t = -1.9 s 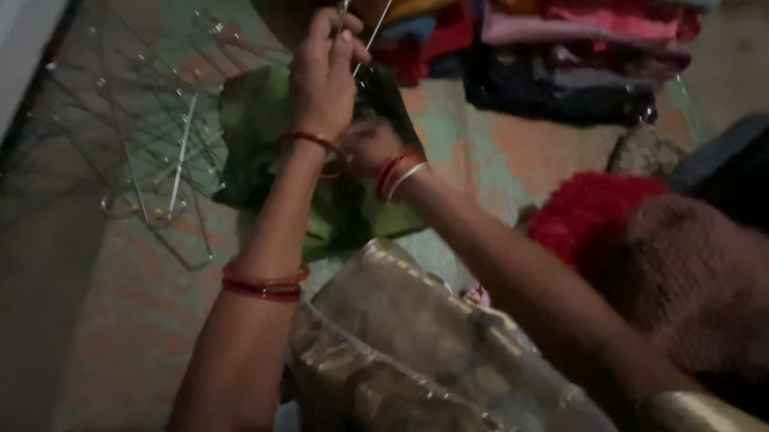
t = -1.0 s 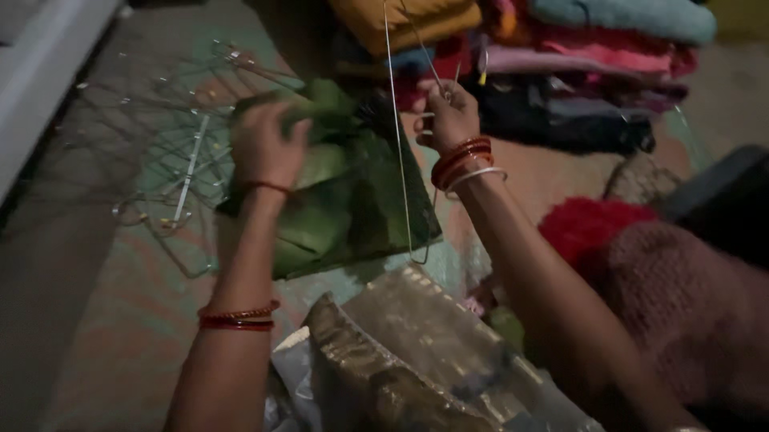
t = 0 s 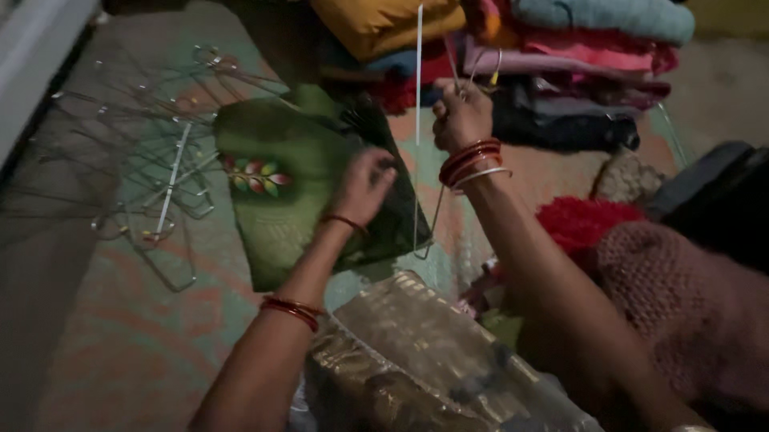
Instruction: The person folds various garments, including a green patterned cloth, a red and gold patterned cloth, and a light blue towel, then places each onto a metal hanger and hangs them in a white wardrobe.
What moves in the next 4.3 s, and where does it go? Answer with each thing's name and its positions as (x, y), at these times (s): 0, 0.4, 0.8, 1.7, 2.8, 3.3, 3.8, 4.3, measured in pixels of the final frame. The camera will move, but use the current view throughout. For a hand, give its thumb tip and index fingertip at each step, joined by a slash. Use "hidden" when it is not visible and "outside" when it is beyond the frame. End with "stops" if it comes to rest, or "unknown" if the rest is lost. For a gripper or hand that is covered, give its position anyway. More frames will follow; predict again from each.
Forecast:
green patterned cloth: (315, 186) (324, 159) (318, 163) (300, 177) (248, 214) (244, 216) (244, 216) (250, 205)
metal hanger with yellow tip: (437, 120) (478, 111) (472, 111) (434, 114) (354, 114) (362, 125) (414, 134) (415, 143)
left hand: (391, 174)/(386, 158) (434, 203)/(394, 158) (404, 181)/(390, 174) (379, 194)/(367, 187) (74, 300)/(84, 317) (321, 116)/(314, 107) (395, 138)/(402, 131) (395, 171)/(409, 155)
right hand: (449, 86)/(441, 85) (484, 78)/(476, 83) (480, 83)/(470, 88) (435, 87)/(425, 91) (342, 94)/(337, 100) (391, 82)/(373, 102) (436, 106)/(424, 116) (443, 121)/(427, 127)

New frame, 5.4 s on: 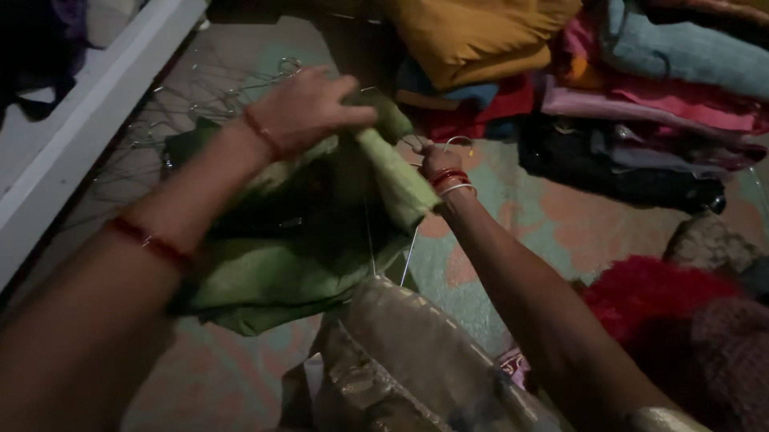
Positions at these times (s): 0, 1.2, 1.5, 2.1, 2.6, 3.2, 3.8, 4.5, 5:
green patterned cloth: (306, 210) (280, 230) (284, 221) (367, 138) (435, 121) (466, 155) (513, 130) (533, 146) (491, 161)
metal hanger with yellow tip: (406, 174) (383, 177) (399, 167) (477, 85) (580, 26) (632, 29) outside outside (568, 35)
left hand: (344, 114)/(370, 116) (272, 181)/(258, 187) (308, 145)/(305, 174) outside outside (366, 151)/(385, 158) (390, 137)/(388, 137) outside (396, 18)/outside
right hand: (426, 144)/(420, 152) (399, 132)/(389, 143) (422, 125)/(411, 132) (492, 40)/(498, 60) outside outside outside outside outside

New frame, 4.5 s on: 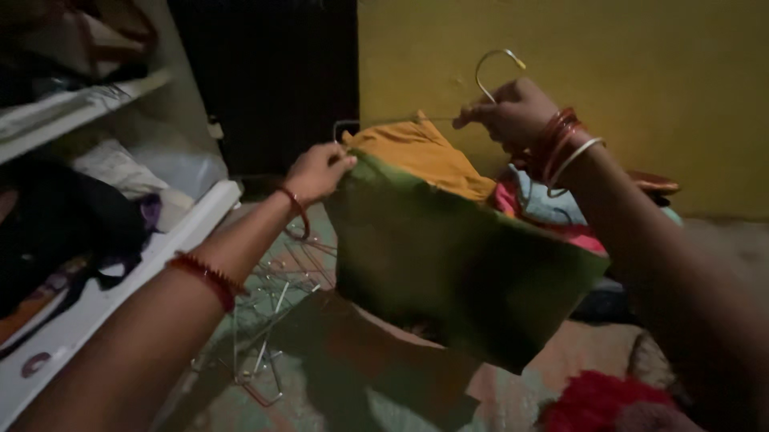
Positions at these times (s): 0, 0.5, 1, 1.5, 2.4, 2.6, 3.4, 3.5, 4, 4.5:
green patterned cloth: (454, 258) (430, 272) (456, 278) (405, 258) (222, 223) (45, 210) outside outside hidden outside
metal hanger with yellow tip: (483, 150) (454, 184) (443, 167) (429, 172) outside outside hidden hidden hidden hidden
left hand: (354, 161)/(346, 166) (339, 185)/(315, 170) (343, 193)/(336, 198) (392, 191)/(378, 195) outside outside unknown
right hand: (467, 108)/(463, 123) (441, 153)/(437, 161) (423, 134)/(434, 135) (411, 138)/(446, 154) outside outside unknown

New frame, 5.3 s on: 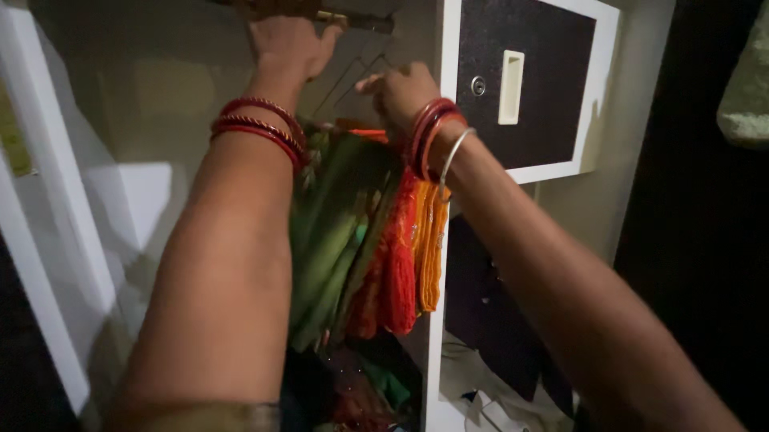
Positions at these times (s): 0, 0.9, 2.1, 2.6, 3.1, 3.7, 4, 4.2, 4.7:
green patterned cloth: (336, 222) (347, 207) (347, 203) (323, 203) hidden hidden hidden hidden hidden
metal hanger with yellow tip: (330, 78) (369, 103) hidden hidden hidden hidden hidden hidden hidden
left hand: (341, 18)/(305, 20) (348, 139)/(323, 128) (353, 195)/(344, 188) (368, 197)/(345, 177) (720, 341)/(719, 276) unknown
right hand: (383, 80)/(368, 91) (396, 100)/(395, 94) (415, 125)/(430, 119) (419, 226)/(437, 171) (735, 405)/(718, 330) unknown

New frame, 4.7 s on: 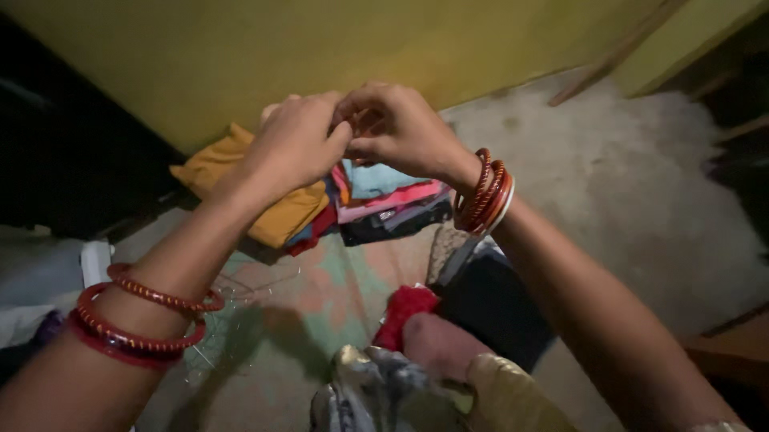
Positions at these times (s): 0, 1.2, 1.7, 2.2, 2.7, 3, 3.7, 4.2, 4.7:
red and gold patterned cloth: hidden (409, 135) (408, 129) (407, 121) (392, 112) (389, 122) (347, 229) (299, 293) (305, 280)
left hand: (347, 127)/(342, 116) (384, 165)/(375, 153) (386, 180)/(373, 159) (384, 185)/(379, 164) (384, 151)/(376, 142) (395, 164)/(381, 157) (336, 217)/(345, 213) (228, 272)/(256, 259) (258, 269)/(280, 266)
right hand: (347, 145)/(338, 120) (386, 144)/(385, 132) (393, 143)/(391, 128) (423, 114)/(419, 106) (433, 94)/(432, 83) (420, 113)/(411, 100) (327, 198)/(327, 193) (266, 272)/(267, 251) (280, 288)/(283, 266)

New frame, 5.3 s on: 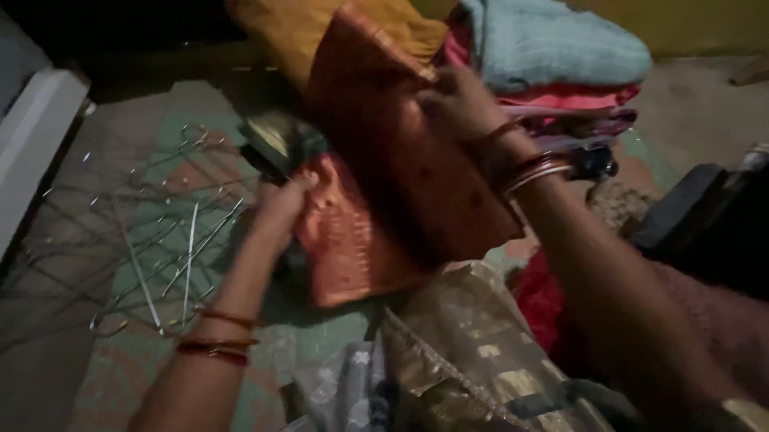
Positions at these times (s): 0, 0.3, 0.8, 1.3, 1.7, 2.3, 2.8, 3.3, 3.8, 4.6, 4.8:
red and gold patterned cloth: (379, 180) (390, 187) (376, 210) (372, 230) (353, 238) (411, 216) (436, 205) (393, 200) (390, 259) (381, 234) (381, 231)
left hand: (311, 175)/(306, 170) (268, 151)/(260, 151) (247, 188)/(214, 160) (315, 201)/(278, 153) (387, 199)/(374, 180) (473, 178)/(473, 197) (466, 144)/(472, 156) (336, 78)/(326, 95) (274, 228)/(258, 228) (253, 238)/(258, 254) (258, 231)/(261, 241)
right hand: (420, 97)/(426, 98) (490, 92)/(490, 94) (497, 150)/(509, 139) (370, 226)/(386, 191) (424, 165)/(431, 154) (591, 104)/(576, 78) (606, 77)/(597, 50) (450, 127)/(451, 91) (302, 256)/(302, 188) (404, 120)/(404, 78) (422, 108)/(423, 75)

